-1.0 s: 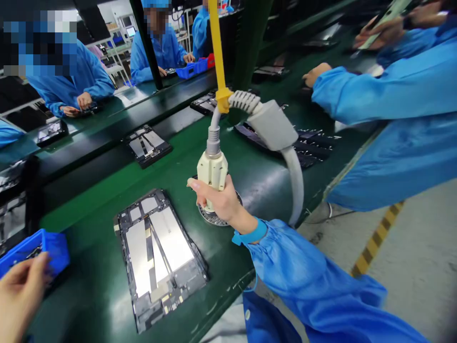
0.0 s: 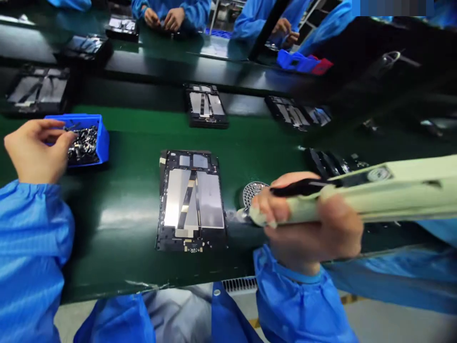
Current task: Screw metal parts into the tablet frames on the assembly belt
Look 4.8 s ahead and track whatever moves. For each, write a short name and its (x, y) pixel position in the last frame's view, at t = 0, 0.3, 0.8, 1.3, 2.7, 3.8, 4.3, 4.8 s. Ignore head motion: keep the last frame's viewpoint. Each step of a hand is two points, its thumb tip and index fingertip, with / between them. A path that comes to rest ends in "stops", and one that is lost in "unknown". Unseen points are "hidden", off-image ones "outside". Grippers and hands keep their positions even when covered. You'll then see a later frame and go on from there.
cream electric screwdriver: (357, 195) (246, 238) (221, 249) (398, 207) (317, 169) (299, 170) (192, 100) (185, 104)
small thin metal part: (69, 131) (82, 127) (201, 184) (205, 186) (196, 175) (178, 155) stops
left hand: (79, 131)/(63, 125) (89, 135)/(77, 130) (195, 186)/(201, 185) (200, 189)/(201, 192) (190, 176)/(192, 176) (173, 153)/(174, 155) (174, 153)/(177, 156) (174, 155)/(178, 155)
right hand: (328, 192)/(284, 188) (216, 251)/(191, 233) (197, 256)/(187, 242) (384, 203)/(310, 186) (283, 162)/(274, 178) (293, 158)/(270, 162) (170, 95)/(168, 109) (164, 99)/(165, 114)

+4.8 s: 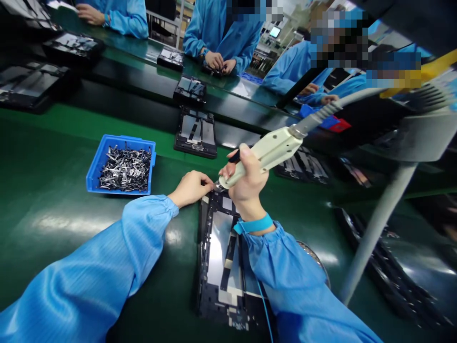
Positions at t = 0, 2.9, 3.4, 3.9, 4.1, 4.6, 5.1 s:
cream electric screwdriver: (263, 155) outside (425, 270) (413, 258) (410, 259) (408, 262) (440, 276)
black tablet frame with silver panels: hidden (205, 91) (237, 237) (242, 242) stops
left hand: (210, 187)/(213, 188) (193, 83)/(175, 76) (234, 254)/(200, 216) (127, 158)/(123, 155) (132, 153)/(124, 153) (126, 157)/(111, 156) (127, 148)/(116, 152)
right hand: (241, 145)/(230, 156) (455, 270)/(398, 267) (411, 258)/(376, 269) (395, 247)/(366, 260) (389, 246)/(360, 257) (375, 245)/(359, 264) (397, 258)/(368, 258)

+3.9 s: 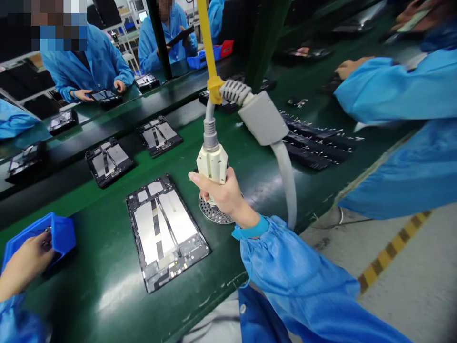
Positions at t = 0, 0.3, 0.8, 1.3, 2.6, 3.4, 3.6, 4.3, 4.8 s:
cream electric screwdriver: (212, 168) (213, 169) (210, 174) (212, 174) (175, 263) (217, 175) (217, 175) (211, 174) (161, 179)
small thin metal part: hidden hidden hidden hidden (166, 216) (154, 220) (154, 220) (152, 218) (131, 198)
left hand: (54, 243)/(55, 241) (55, 237)/(53, 241) (50, 244)/(41, 252) (18, 251)/(12, 261) (163, 219)/(166, 219) (150, 222)/(149, 221) (150, 222)/(148, 222) (145, 220)/(144, 220) (128, 197)/(129, 203)
right hand: (188, 174)/(201, 189) (188, 176)/(199, 189) (187, 179)/(201, 194) (189, 182)/(199, 187) (128, 276)/(146, 253) (188, 177)/(195, 185) (187, 177)/(200, 193) (180, 178)/(190, 189) (143, 182)/(159, 180)

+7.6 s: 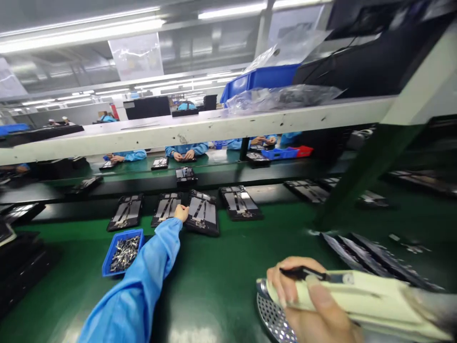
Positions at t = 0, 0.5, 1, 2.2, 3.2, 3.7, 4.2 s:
cream electric screwdriver: (346, 297) (314, 302) (295, 305) (300, 254) (281, 253) (275, 256) hidden
black tablet frame with silver panels: (202, 212) (154, 211) stops
black tablet frame with silver panels: (166, 208) (167, 204) hidden (197, 289) stops
round perforated metal screw tray: (278, 314) (278, 314) hidden (259, 288) (261, 293) stops
left hand: (189, 205)/(186, 209) (167, 207)/(162, 202) unknown

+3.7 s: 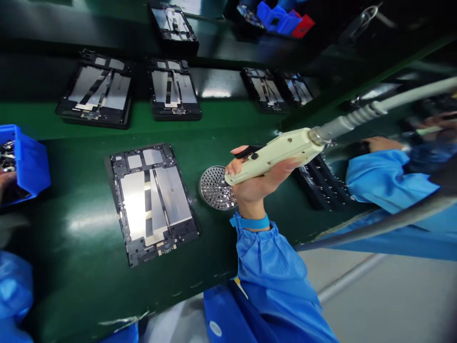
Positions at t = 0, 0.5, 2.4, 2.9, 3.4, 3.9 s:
cream electric screwdriver: (275, 157) hidden (271, 246) (266, 163) (261, 160) hidden
small thin metal part: hidden hidden (99, 201) (95, 167) (96, 164) (112, 157)

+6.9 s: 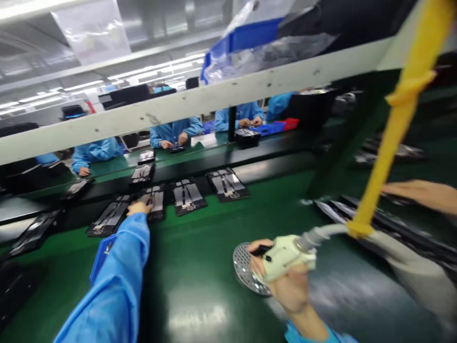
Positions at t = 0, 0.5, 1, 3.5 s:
cream electric screwdriver: (286, 257) (287, 241) (273, 235) (211, 292)
black tablet frame with silver panels: hidden hidden (175, 243) (177, 278)
right hand: (297, 269)/(258, 253) (296, 242)/(259, 237) (281, 237)/(255, 232) (210, 290)/(200, 292)

